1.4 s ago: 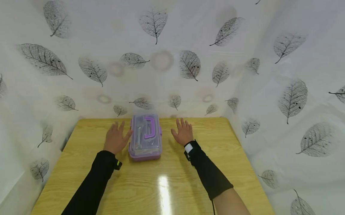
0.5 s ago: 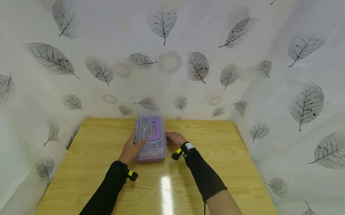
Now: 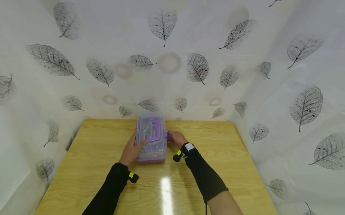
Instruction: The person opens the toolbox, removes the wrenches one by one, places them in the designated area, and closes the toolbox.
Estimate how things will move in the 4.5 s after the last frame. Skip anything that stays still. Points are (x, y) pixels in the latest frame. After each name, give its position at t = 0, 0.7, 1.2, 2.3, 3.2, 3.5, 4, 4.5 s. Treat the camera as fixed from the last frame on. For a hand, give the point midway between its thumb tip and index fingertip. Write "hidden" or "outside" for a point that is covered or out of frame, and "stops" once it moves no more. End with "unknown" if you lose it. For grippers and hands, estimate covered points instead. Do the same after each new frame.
purple toolbox with clear lid: (151, 141) (151, 140) (152, 140) (151, 140) (152, 140) (149, 139) (145, 140) (144, 140)
left hand: (139, 134) (135, 134) (137, 134) (161, 145) (150, 143) (133, 139) (106, 142) (104, 154)
right hand: (167, 134) (168, 134) (164, 132) (163, 127) (166, 135) stops

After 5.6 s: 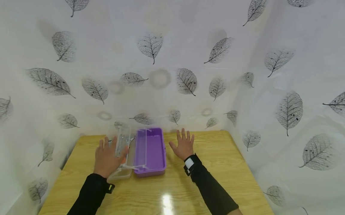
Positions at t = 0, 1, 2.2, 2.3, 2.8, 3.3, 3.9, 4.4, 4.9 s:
orange-handled adjustable wrench: (127, 152) (127, 152) (134, 146) (135, 146) (131, 142) (124, 135) (150, 137) (156, 140) (172, 152)
left hand: (121, 144) (137, 148) (131, 152) (132, 151) (132, 148) (126, 142) (149, 145) (156, 146) (126, 132)
right hand: (173, 136) (174, 143) (171, 150) (172, 150) (174, 151) (175, 142) (156, 142) (158, 143) (171, 148)

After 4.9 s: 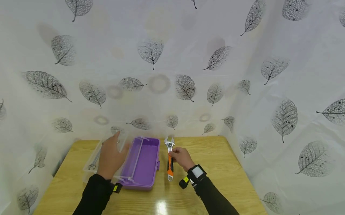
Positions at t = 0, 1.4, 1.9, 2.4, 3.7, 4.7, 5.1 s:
orange-handled adjustable wrench: (170, 158) (169, 176) stops
small silver open-end wrench: (114, 151) (114, 151) (114, 151) (114, 151) (114, 151) (112, 152) (130, 141)
left hand: (124, 137) (113, 143) (113, 145) (113, 147) (109, 157) (106, 161) (127, 149)
right hand: (168, 154) (174, 151) (180, 142) (177, 143) (179, 147) (176, 151) (162, 147)

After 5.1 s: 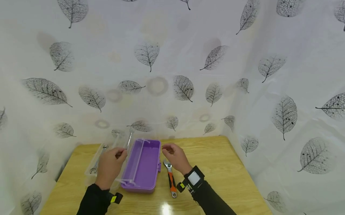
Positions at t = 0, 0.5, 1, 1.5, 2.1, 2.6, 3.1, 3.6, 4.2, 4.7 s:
small silver open-end wrench: (128, 143) (154, 146) (173, 150) (184, 176) (181, 177) stops
left hand: (127, 152) (150, 158) (129, 147) (101, 148) (108, 146) (115, 148) (114, 151) (115, 152) (115, 152) (104, 153)
right hand: (162, 149) (156, 149) (171, 150) (182, 173) (182, 168) (180, 142) (177, 142) (177, 143) (177, 144) (179, 145)

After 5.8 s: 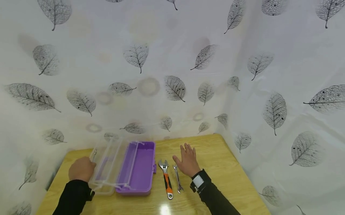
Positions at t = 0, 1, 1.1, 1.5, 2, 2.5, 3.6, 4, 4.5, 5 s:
large silver open-end wrench: (92, 159) (142, 165) (145, 166) (168, 157) (185, 172) (184, 175) (177, 177) stops
left hand: (91, 167) (145, 169) (148, 171) (129, 158) (110, 159) (109, 159) (109, 149) (109, 150) (105, 152) unknown
right hand: (177, 151) (146, 164) (148, 166) (171, 156) (187, 170) (187, 172) (167, 143) (166, 143) (165, 144) (156, 157)

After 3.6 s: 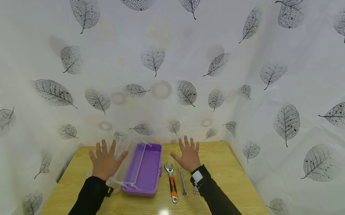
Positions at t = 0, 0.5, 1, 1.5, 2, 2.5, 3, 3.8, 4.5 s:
purple toolbox with clear lid: (134, 169) (134, 169) (134, 169) (134, 169) (135, 169) (134, 170) (134, 170) (141, 170) (142, 171)
right hand: (175, 146) (174, 146) (173, 147) (163, 159) (158, 170) (158, 171) (159, 171) (158, 171) (161, 169)

